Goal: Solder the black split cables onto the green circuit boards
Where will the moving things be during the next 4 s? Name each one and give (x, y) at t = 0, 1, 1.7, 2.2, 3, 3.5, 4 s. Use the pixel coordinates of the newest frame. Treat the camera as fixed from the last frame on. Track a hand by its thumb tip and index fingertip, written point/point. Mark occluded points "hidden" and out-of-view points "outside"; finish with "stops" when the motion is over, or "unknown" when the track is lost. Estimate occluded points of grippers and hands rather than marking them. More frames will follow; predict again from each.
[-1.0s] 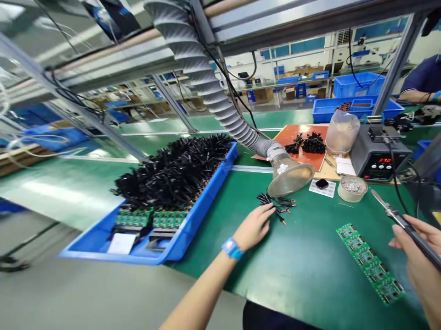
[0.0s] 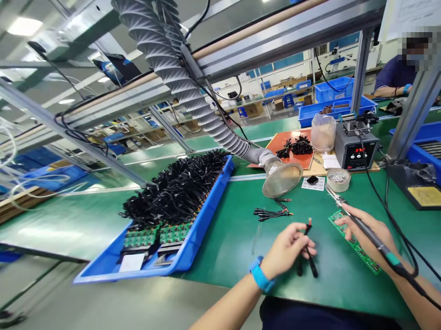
soldering iron: (369, 235) (351, 227) (346, 225) (358, 224) (359, 239) (360, 248) (347, 253)
green circuit board strip: (353, 242) (353, 242) (353, 242) (353, 242) (342, 238) (335, 235) (332, 228)
black split cable: (305, 246) (327, 242) (318, 237) (322, 226) (304, 232) stops
left hand: (307, 235)/(305, 230) (333, 226)/(335, 233) (332, 226)/(335, 231) (330, 213)/(331, 220) (312, 222)/(310, 221) (308, 227)/(307, 226) (310, 229)/(309, 228)
right hand: (345, 221)/(342, 206) (331, 219)/(335, 207) (331, 220)/(331, 211) (339, 216)/(344, 207) unknown

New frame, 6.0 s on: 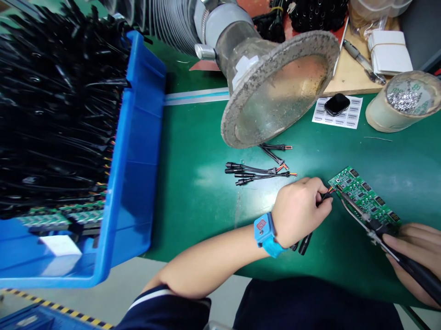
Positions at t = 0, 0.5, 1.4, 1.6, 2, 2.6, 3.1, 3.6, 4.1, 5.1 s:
soldering iron: (396, 256) (395, 256) (395, 258) (391, 255) (384, 255) (381, 255) (382, 255) (380, 254) (389, 256) (377, 258)
black split cable: (318, 202) (319, 203) (320, 202) (321, 199) (322, 197) (323, 197) (323, 196) (326, 195) stops
left hand: (326, 201)/(324, 199) (328, 200)/(323, 202) (326, 200)/(327, 197) (326, 199)/(331, 193) (327, 196)/(333, 191) (328, 198)/(333, 191) (327, 197)/(333, 191) (328, 196)/(331, 192) stops

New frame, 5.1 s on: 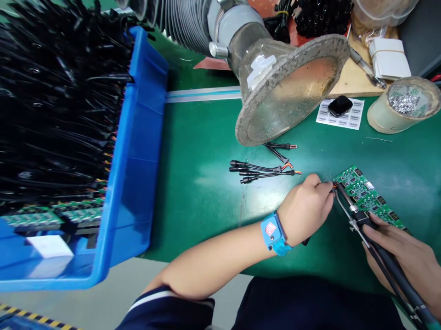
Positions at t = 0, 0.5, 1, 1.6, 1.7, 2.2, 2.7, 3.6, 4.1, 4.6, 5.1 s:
soldering iron: (380, 252) (399, 248) (410, 254) outside outside outside outside (421, 225) (414, 228) (409, 221) (400, 226)
green circuit board strip: (369, 201) (364, 210) (395, 219) stops
black split cable: (331, 190) (329, 187) (299, 187) stops
black split cable: (269, 174) (269, 174) (277, 172) (260, 161) (256, 160) (323, 209) (320, 204) (337, 227) (328, 225) (329, 217) (331, 219)
left hand: (332, 196)/(331, 191) (331, 195)/(329, 182) (292, 177)/(287, 170) (269, 164)/(269, 159) (264, 164)/(264, 155) (351, 208)/(343, 197) (348, 200)/(342, 190) (374, 223)/(348, 205) (370, 224)/(357, 212) (356, 215)/(357, 209) (347, 209)/(357, 199)
right hand: (368, 246)/(363, 231) (382, 252)/(384, 240) (399, 261)/(400, 265) unknown

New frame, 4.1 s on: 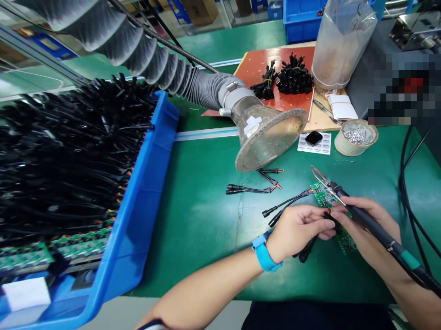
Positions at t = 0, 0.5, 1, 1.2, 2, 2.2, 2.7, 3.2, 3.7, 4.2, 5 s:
soldering iron: (372, 225) (368, 221) (363, 226) (363, 228) (360, 225) (355, 232) (366, 245) (367, 252) (368, 259) hidden hidden
green circuit board strip: (337, 219) (337, 219) (337, 219) (337, 219) (337, 219) (337, 219) (336, 216) (336, 208) (336, 201) stops
black split cable: (314, 235) (316, 229) (317, 230) (317, 230) (318, 222) (313, 225) (302, 225) (308, 214) (308, 207) stops
left hand: (339, 226)/(334, 220) (333, 222)/(336, 218) (326, 218)/(333, 209) (328, 219)/(331, 213) (328, 218)/(334, 219) (330, 222)/(330, 218) (321, 215)/(312, 204) (320, 213)/(316, 203) (316, 208)/(313, 197) stops
right hand: (337, 215)/(343, 199) (335, 212)/(341, 194) (332, 212)/(339, 195) (334, 212)/(341, 197) (331, 213)/(335, 195) (330, 216)/(331, 201) (344, 247)/(347, 229) unknown

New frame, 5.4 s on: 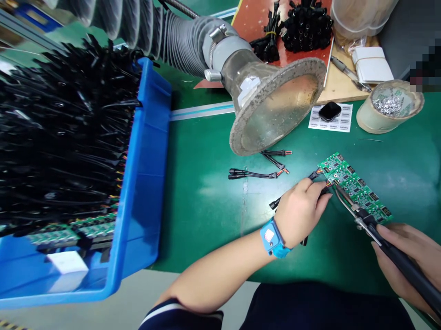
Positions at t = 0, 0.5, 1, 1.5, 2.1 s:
right hand: (374, 247)/(370, 231) (370, 245)/(366, 234) (372, 250)/(370, 232) (372, 249)/(369, 232) (379, 256)/(379, 237)

